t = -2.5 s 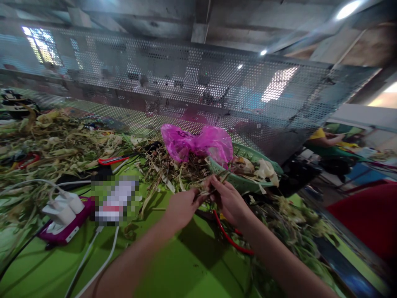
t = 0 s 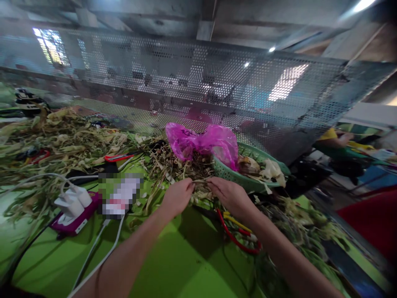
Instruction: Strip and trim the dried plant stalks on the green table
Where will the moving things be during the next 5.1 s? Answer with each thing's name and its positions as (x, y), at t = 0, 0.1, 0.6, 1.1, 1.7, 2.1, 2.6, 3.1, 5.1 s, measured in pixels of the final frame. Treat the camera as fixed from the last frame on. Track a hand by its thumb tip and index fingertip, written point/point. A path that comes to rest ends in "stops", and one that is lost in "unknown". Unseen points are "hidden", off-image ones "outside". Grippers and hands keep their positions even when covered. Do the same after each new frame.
bunch of dried plant stalks: (200, 184) (198, 183) (200, 182) (188, 170) (187, 174) (186, 173) (189, 172) (209, 178) (194, 161)
left hand: (193, 184)/(191, 192) (193, 185)/(191, 193) (193, 183)/(191, 192) (191, 175)/(194, 179) (193, 177)/(195, 177) (194, 177)/(194, 178) (199, 181)/(198, 181) (211, 188)/(210, 200) (195, 176)/(197, 181)
right hand: (210, 184)/(206, 185) (211, 184)/(207, 185) (214, 183)/(213, 187) (217, 176)/(220, 162) (201, 199)/(197, 189) (196, 204)/(195, 190) (198, 198)/(200, 193) (209, 181)/(206, 182) unknown

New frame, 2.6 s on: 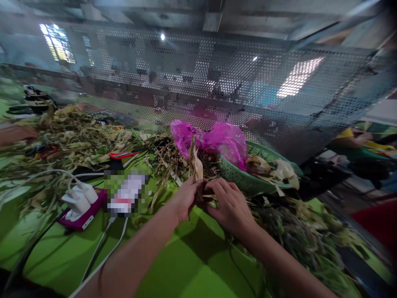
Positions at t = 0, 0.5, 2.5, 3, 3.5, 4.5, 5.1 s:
bunch of dried plant stalks: (196, 171) (217, 178) (202, 160) (222, 172) (217, 172) (220, 178) (229, 185)
left hand: (206, 181)/(206, 181) (219, 189)/(218, 200) (203, 175)/(204, 181) (216, 189)/(220, 188) (209, 184)/(212, 184) (222, 190)/(214, 201) (224, 199)/(220, 207)
right hand: (205, 198)/(208, 193) (217, 181)/(214, 181) unknown

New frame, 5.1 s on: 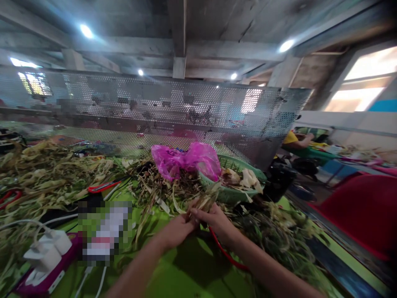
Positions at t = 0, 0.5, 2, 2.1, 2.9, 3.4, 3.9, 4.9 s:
bunch of dried plant stalks: (205, 201) (211, 198) (212, 194) (214, 196) (212, 199) (210, 201) (211, 199) (208, 202)
left hand: (201, 216)/(202, 226) (195, 211)/(195, 222) (198, 212)/(198, 216) (196, 210)/(198, 218) (195, 210)/(195, 221) (195, 208)/(196, 214) (197, 215)/(199, 216) (180, 195)/(182, 193)
right hand: (193, 210)/(191, 212) (202, 196)/(201, 205) (195, 200)/(198, 208) (196, 201)/(197, 210) (197, 203)/(196, 211) (197, 203)/(194, 208) (196, 203)/(195, 208) (195, 204)/(195, 211)

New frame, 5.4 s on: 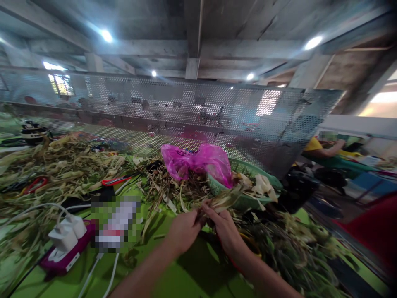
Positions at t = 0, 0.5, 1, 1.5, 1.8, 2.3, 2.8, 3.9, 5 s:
bunch of dried plant stalks: (218, 203) (215, 201) (210, 200) (209, 200) (202, 212) (194, 231) (195, 222) (191, 219) (200, 219)
right hand: (205, 204)/(203, 212) (204, 203)/(206, 214) (201, 206)/(203, 210) (199, 205)/(202, 210) (199, 208)/(202, 214) (197, 213)/(199, 204) (203, 202)/(200, 203) (210, 199)/(207, 197) (203, 204)/(202, 208)

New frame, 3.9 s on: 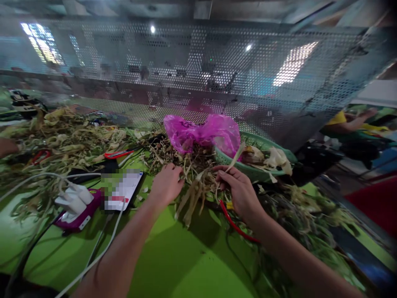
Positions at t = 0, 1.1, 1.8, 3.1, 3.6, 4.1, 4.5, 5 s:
bunch of dried plant stalks: (197, 190) (207, 190) (189, 167) (197, 169) (188, 163) (183, 158) (194, 163) (179, 157)
pale dried leaf strip: hidden hidden hidden (208, 198) (219, 188) (222, 191) (227, 188) (265, 176)
left hand: (181, 178)/(182, 177) (212, 191)/(211, 192) (195, 170)/(194, 175) unknown
right hand: (218, 172)/(214, 170) (211, 177)/(209, 180) (203, 193)/(200, 193) (204, 186)/(202, 166) (218, 182)/(212, 161) (220, 182)/(212, 161) (225, 177)/(218, 160) (259, 165)/(256, 149)

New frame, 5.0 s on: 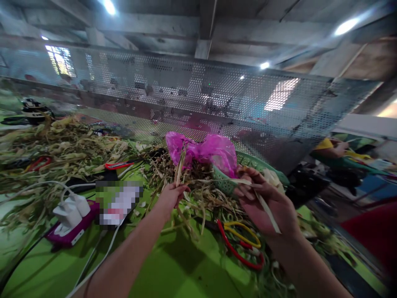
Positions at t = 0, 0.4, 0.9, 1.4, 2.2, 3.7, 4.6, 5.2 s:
bunch of dried plant stalks: (179, 172) (173, 171) (183, 179) (195, 187) (204, 198) (217, 192) (208, 195) (164, 177)
pale dried leaf strip: (259, 197) (303, 192) (220, 195) (206, 199) hidden hidden hidden hidden
left hand: (188, 184)/(188, 191) (185, 181)/(185, 190) (191, 186)/(194, 189) (201, 195)/(202, 196) unknown
right hand: (254, 186)/(250, 171) (298, 175)/(300, 163) (219, 188)/(222, 175) (202, 196)/(206, 185) (204, 196)/(203, 194) (223, 185)/(221, 184) (216, 192)/(212, 183) (192, 245)/(182, 232)

